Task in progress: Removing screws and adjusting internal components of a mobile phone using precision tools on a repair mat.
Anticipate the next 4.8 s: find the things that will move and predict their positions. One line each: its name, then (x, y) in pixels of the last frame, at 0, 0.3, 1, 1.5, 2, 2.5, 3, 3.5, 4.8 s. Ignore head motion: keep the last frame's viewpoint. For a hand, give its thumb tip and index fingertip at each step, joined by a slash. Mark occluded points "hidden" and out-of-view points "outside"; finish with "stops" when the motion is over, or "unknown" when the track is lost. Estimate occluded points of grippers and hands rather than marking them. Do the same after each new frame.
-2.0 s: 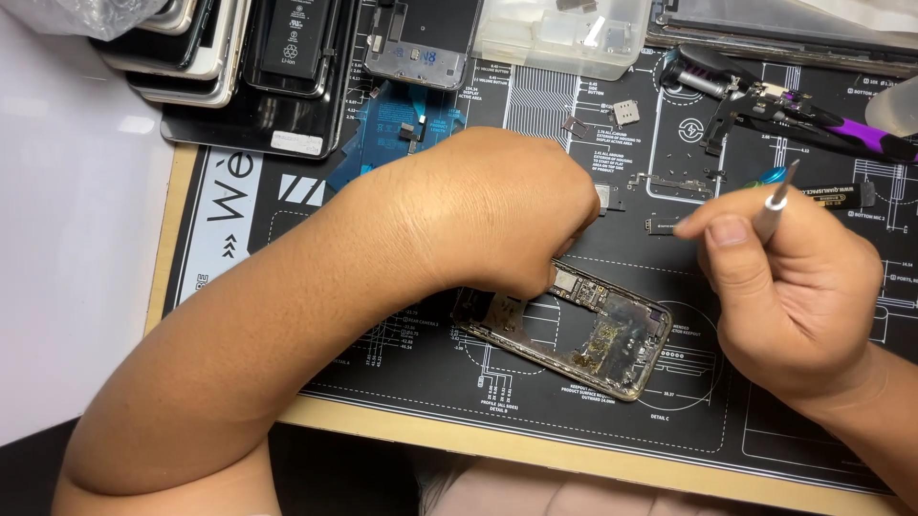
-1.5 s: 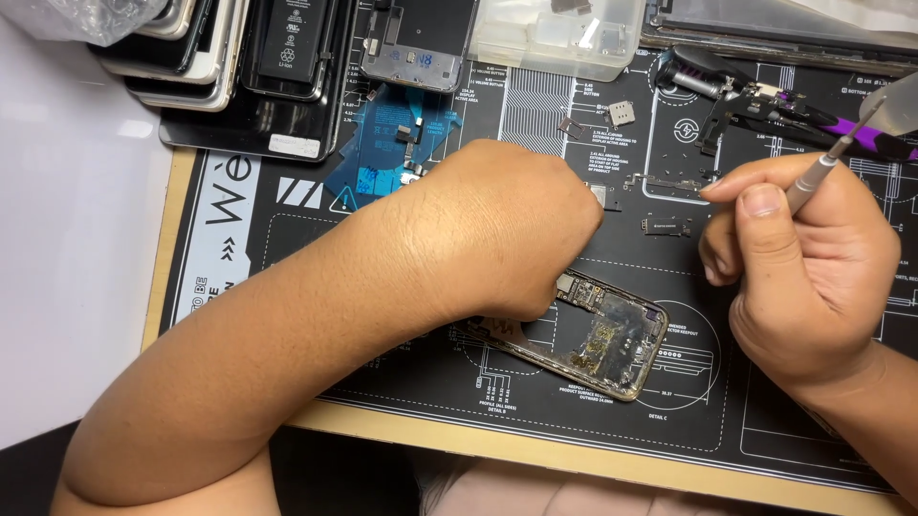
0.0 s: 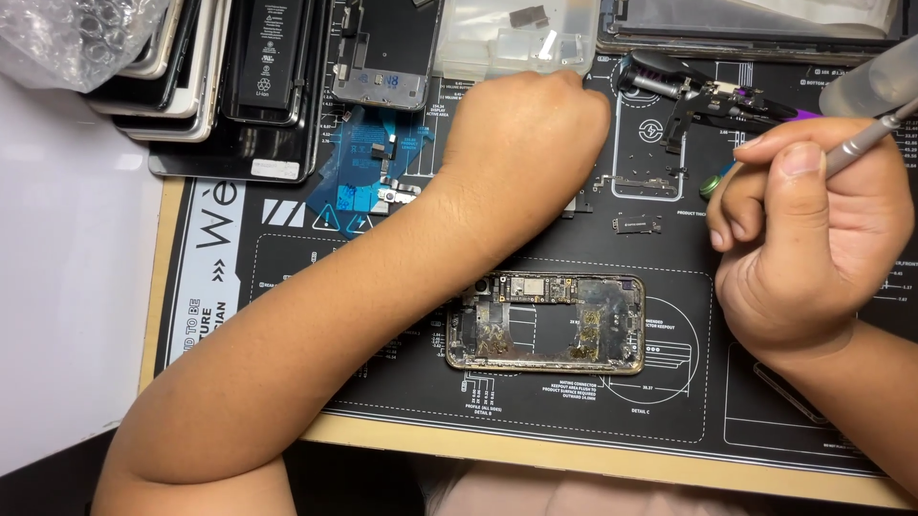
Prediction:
gray screwdriver with red cap: (852, 149) (845, 155) (830, 167) (756, 207) (670, 229) (664, 228) (654, 230) stops
left hand: (558, 129)/(565, 142) (579, 125)/(576, 116) (588, 276)/(573, 291) (589, 274)/(582, 282) (592, 261)/(573, 269) (569, 263)/(569, 270) (518, 278)/(541, 275) (532, 270)/(547, 266) (549, 324)/(552, 358)
right hand: (802, 144)/(762, 159) (799, 149)/(761, 163) (785, 160)/(748, 172) (691, 208)/(676, 229) (628, 272)/(675, 275) (619, 284)/(674, 283) (594, 290)/(686, 276) (591, 289)/(678, 281) (619, 288)/(683, 273)

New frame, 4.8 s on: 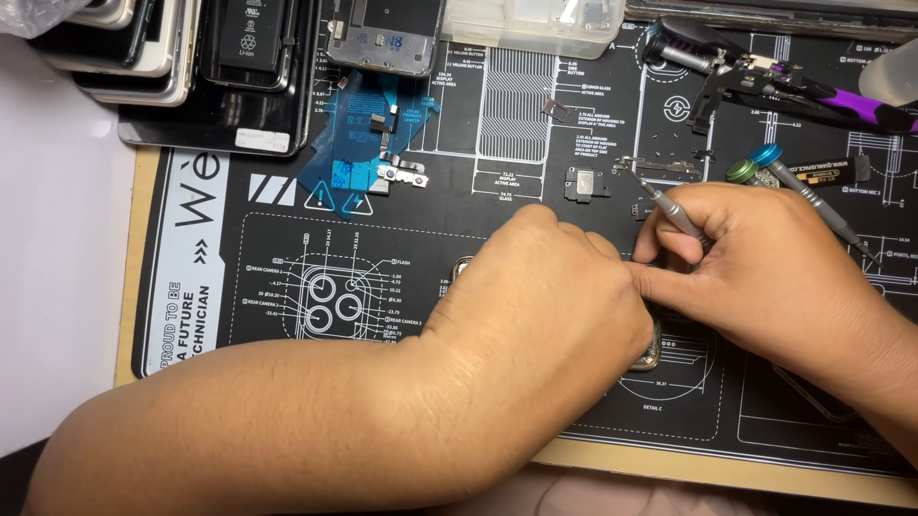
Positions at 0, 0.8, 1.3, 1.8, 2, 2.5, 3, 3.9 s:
gray screwdriver with red cap: (678, 218) (678, 214) (678, 227) (656, 336) (654, 329) (623, 312) (629, 302) (626, 305)
left hand: (566, 316)/(567, 352) (608, 400)/(610, 298) (607, 398)/(609, 298) (620, 405)/(609, 312) (617, 398)/(613, 310) (622, 404)/(626, 328) (621, 401)/(620, 315) (650, 415)/(625, 321)
right hand: (640, 278)/(714, 264) (606, 274)/(713, 266) (627, 244)/(712, 277) (646, 304)/(602, 270) (634, 292)/(607, 268) (642, 278)/(606, 271) stops

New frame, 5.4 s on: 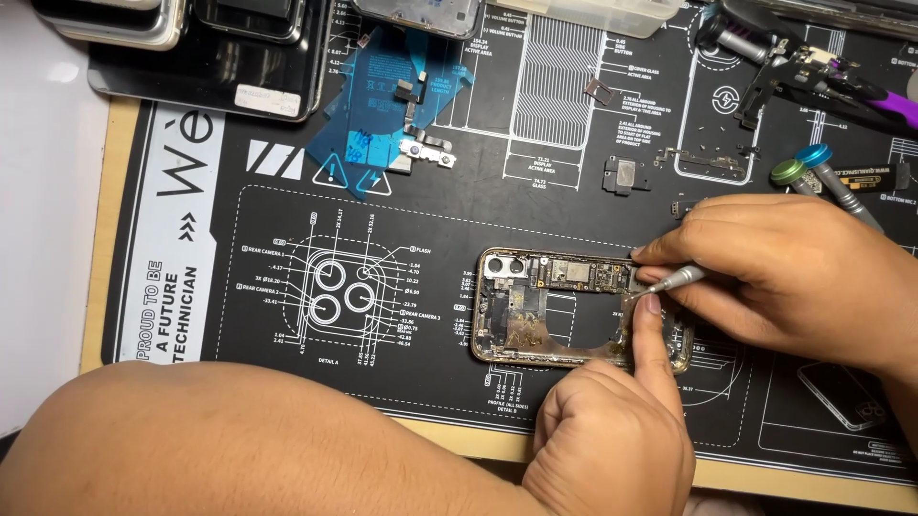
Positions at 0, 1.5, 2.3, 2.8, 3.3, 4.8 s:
gray screwdriver with red cap: (686, 275) outside (766, 327) (750, 307) stops
left hand: (697, 426)/(646, 307) (642, 235)/(641, 265) (617, 242)/(635, 261) (626, 241)/(632, 258) (622, 249)/(633, 263) (634, 244)/(627, 238)
right hand: (663, 291)/(652, 268) (885, 309)/(856, 287) (781, 330)/(674, 298) (691, 305)/(676, 275) (704, 311)/(674, 281) (717, 303)/(681, 283)

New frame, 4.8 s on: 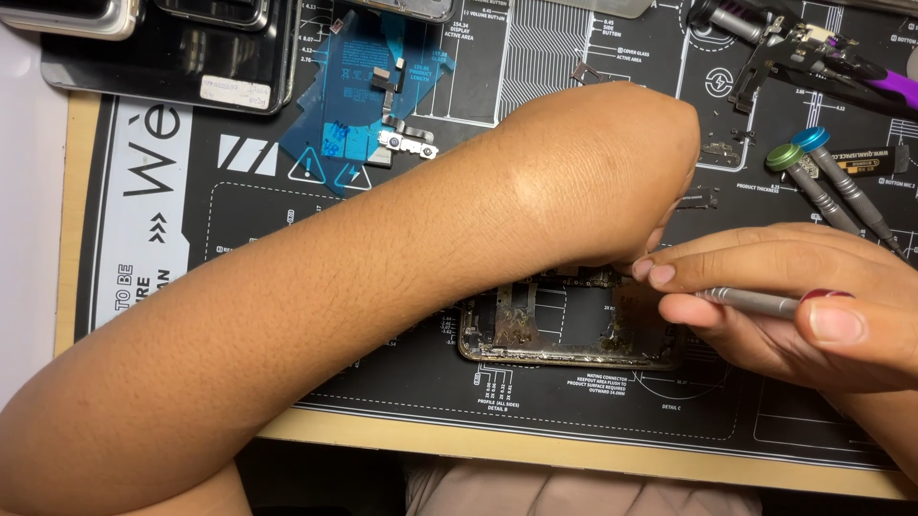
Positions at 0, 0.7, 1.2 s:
gray screwdriver with red cap: (749, 301) (742, 309) (717, 432)
left hand: (624, 237)/(616, 231) (610, 251)/(614, 244) (611, 255)/(640, 213)
right hand: (709, 298)/(672, 277) (743, 308)/(660, 285) (693, 395)/(676, 329)

